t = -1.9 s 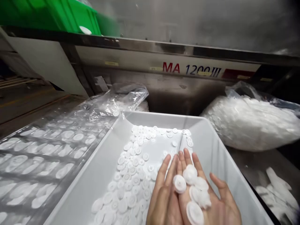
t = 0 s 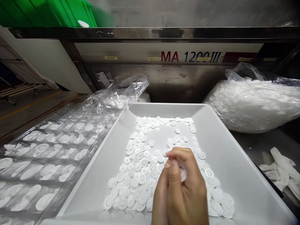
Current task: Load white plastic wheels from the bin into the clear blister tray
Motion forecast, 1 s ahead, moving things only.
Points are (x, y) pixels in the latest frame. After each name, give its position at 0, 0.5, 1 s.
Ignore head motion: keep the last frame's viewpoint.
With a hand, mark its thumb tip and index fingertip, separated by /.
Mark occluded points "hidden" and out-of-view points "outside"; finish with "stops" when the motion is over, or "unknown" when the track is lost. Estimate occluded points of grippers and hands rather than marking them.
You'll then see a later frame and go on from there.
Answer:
handful of white plastic wheels: (180, 173) (174, 186) (176, 189)
left hand: (170, 160)/(169, 148) (166, 165)/(169, 152) (170, 167)/(170, 149)

